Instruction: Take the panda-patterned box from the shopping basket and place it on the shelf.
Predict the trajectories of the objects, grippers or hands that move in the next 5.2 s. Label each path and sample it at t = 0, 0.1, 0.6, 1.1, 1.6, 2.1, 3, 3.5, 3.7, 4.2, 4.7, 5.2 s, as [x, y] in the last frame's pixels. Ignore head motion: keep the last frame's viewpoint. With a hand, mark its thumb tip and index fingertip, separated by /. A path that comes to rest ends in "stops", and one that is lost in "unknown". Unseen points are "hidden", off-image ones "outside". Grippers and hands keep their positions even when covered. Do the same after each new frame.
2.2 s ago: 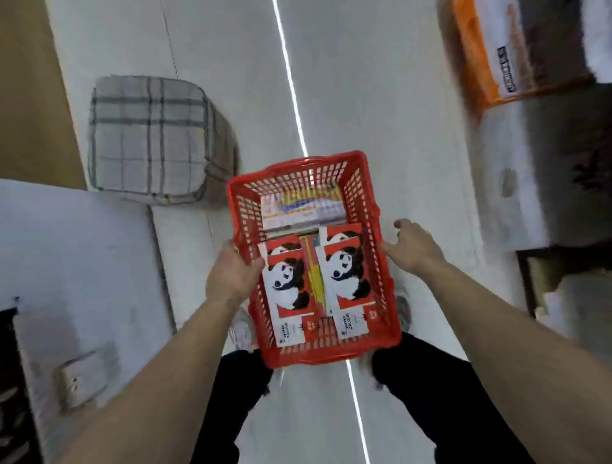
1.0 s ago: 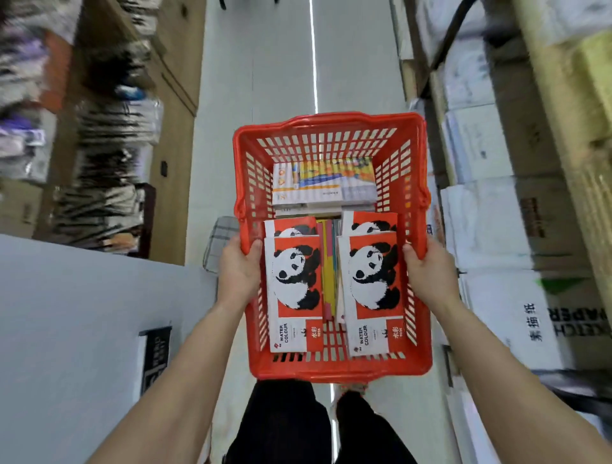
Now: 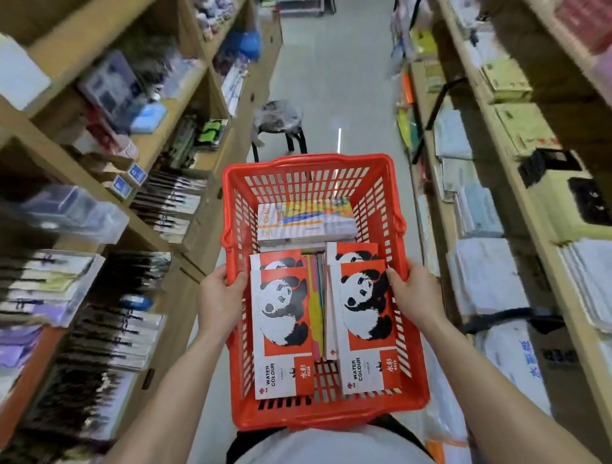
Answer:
red plastic shopping basket: [320, 290] [318, 248] [293, 120] [278, 80] [275, 84] [273, 81] [272, 80] [278, 81] stops
stack of panda watercolor boxes: [364, 320] [358, 268] [313, 115] [292, 70] [285, 77] [282, 71] [287, 79] [255, 53] [237, 58] [238, 69] [238, 70] [238, 56]
stack of panda watercolor boxes: [283, 326] [285, 276] [264, 119] [257, 73] [258, 80] [257, 78] [259, 77] [259, 77] [258, 78] [258, 85] [257, 84] [266, 67]
left hand: [243, 270]/[251, 273] [246, 229]/[251, 233] [242, 90]/[244, 93] [242, 56]/[244, 54] [247, 70]/[249, 66] [247, 64]/[245, 63] [287, 71]/[280, 82] [255, 45]/[245, 54] [237, 54]/[226, 54] [234, 63]/[231, 70] [235, 62]/[232, 72] [235, 50]/[232, 55]
right hand: [389, 267]/[386, 262] [381, 219]/[378, 217] [332, 89]/[331, 93] [307, 57]/[306, 60] [298, 70]/[298, 74] [296, 72]/[295, 74] [296, 71]/[293, 73] [282, 53]/[288, 58] [264, 70]/[271, 76] [259, 82]/[264, 83] [254, 77]/[266, 85] [264, 63]/[278, 64]

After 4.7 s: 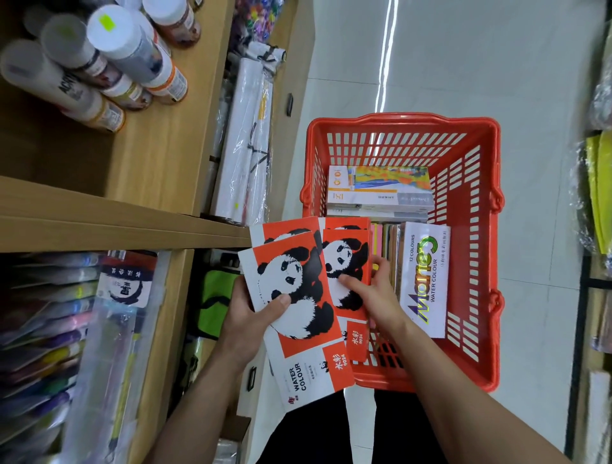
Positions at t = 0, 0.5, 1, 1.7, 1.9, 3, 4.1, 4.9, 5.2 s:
stack of panda watercolor boxes: [296, 314] [306, 332] hidden hidden hidden hidden hidden hidden hidden
stack of panda watercolor boxes: [344, 285] [397, 295] [540, 433] hidden hidden hidden hidden hidden hidden
left hand: [286, 300]/[270, 275] [295, 301]/[275, 271] outside unknown
right hand: [340, 279]/[364, 258] [389, 282]/[426, 244] [470, 343]/[484, 201] unknown

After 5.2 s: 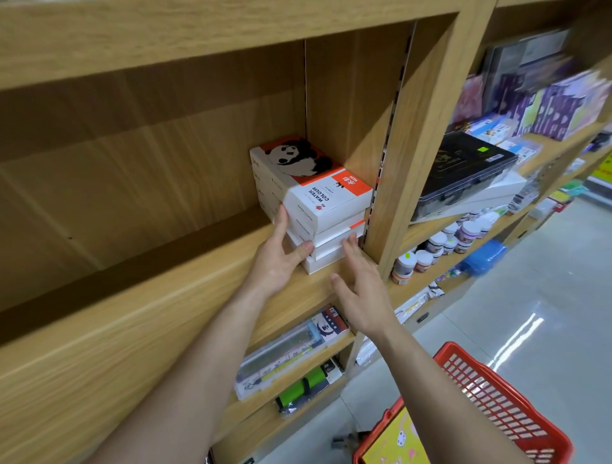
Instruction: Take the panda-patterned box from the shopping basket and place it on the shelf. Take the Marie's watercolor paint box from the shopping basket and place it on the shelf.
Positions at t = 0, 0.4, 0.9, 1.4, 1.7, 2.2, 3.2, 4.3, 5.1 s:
white Marie's watercolor boxes: hidden hidden hidden hidden outside outside outside outside [413, 455]
left hand: [313, 244]/[281, 202] [323, 264]/[281, 209] [332, 252]/[280, 206] [319, 262]/[280, 213] [349, 333]/[338, 304] [419, 443]/[409, 416] outside outside/[453, 459] [416, 455]/[411, 406]
right hand: [334, 271]/[344, 235] [334, 277]/[350, 242] [326, 272]/[355, 237] [334, 274]/[357, 238] [388, 325]/[398, 299] outside outside outside outside

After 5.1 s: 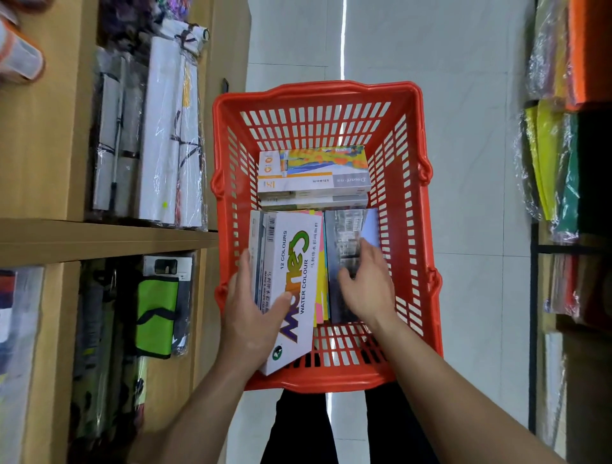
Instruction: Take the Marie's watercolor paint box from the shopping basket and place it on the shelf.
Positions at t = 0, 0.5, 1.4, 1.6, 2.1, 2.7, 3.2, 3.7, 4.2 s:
white Marie's watercolor boxes: [287, 289] [290, 283] [290, 298] [240, 321] [235, 314] [240, 307] [241, 301] [189, 318] [190, 333]
blue paint box with building picture: [352, 263] [354, 268] [359, 281] [349, 278] [280, 282] [280, 282] [280, 282] [280, 282] [275, 295]
blue paint box with building picture: hidden hidden [351, 225] [351, 225] [351, 225] [347, 265] [344, 288] [303, 305] [276, 287]
left hand: [287, 291]/[243, 246] [287, 285]/[250, 245] [285, 308]/[245, 260] [232, 333]/[177, 280] [223, 322]/[180, 271] [230, 312]/[203, 265] [230, 308]/[196, 261] [175, 328]/[138, 273] [185, 336]/[136, 299]
right hand: [344, 267]/[361, 241] [339, 225]/[360, 213] [361, 264]/[373, 244] [350, 224]/[360, 203] [349, 227]/[362, 207] [344, 232]/[364, 205] [348, 268]/[359, 254] [311, 228]/[319, 227] [289, 272]/[314, 242]

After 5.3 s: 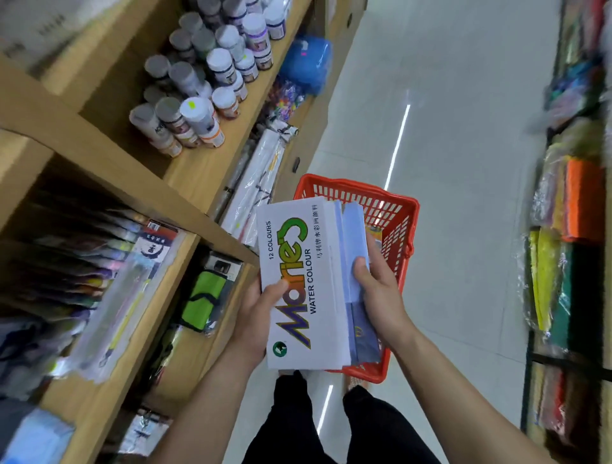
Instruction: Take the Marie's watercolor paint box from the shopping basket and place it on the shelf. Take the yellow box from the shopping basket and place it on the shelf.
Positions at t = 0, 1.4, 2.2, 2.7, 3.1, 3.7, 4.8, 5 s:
white Marie's watercolor boxes: [301, 284] outside outside outside outside stops
blue paint box with building picture: [363, 289] outside outside outside outside stops
blue paint box with building picture: [352, 282] outside outside outside outside stops
stack of yellow and pink paint boxes: [302, 286] [302, 286] [302, 286] [302, 286] [302, 286] [302, 286] [308, 297] [319, 301]
left hand: [287, 284]/[292, 266] outside outside outside outside [279, 284]/[264, 263] [281, 284]/[272, 252] [279, 286]/[270, 252]
right hand: [354, 256]/[357, 231] outside outside outside [93, 264]/[119, 214] [344, 287]/[356, 278] [302, 288]/[327, 274] [313, 292]/[339, 275]

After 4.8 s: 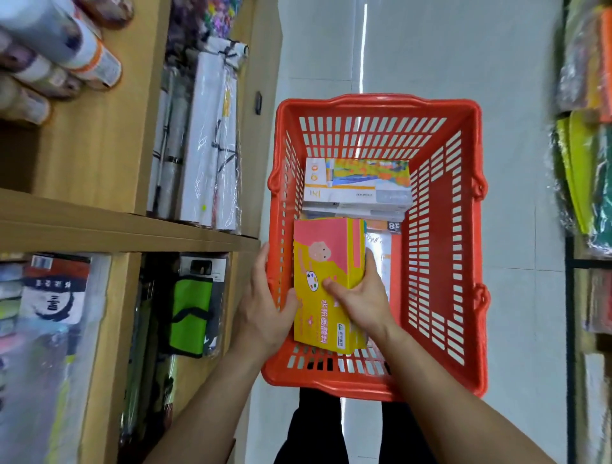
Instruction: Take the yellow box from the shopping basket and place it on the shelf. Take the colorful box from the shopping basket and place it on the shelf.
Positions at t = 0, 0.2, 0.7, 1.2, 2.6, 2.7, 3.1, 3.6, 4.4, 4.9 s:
stack of yellow and pink paint boxes: [329, 284] [349, 290] [411, 288] hidden hidden hidden hidden hidden hidden hidden
left hand: [292, 288]/[265, 244] [291, 291]/[261, 245] [363, 325]/[327, 277] unknown
right hand: [323, 281]/[351, 249] [346, 289]/[374, 250] [428, 303]/[447, 215] unknown

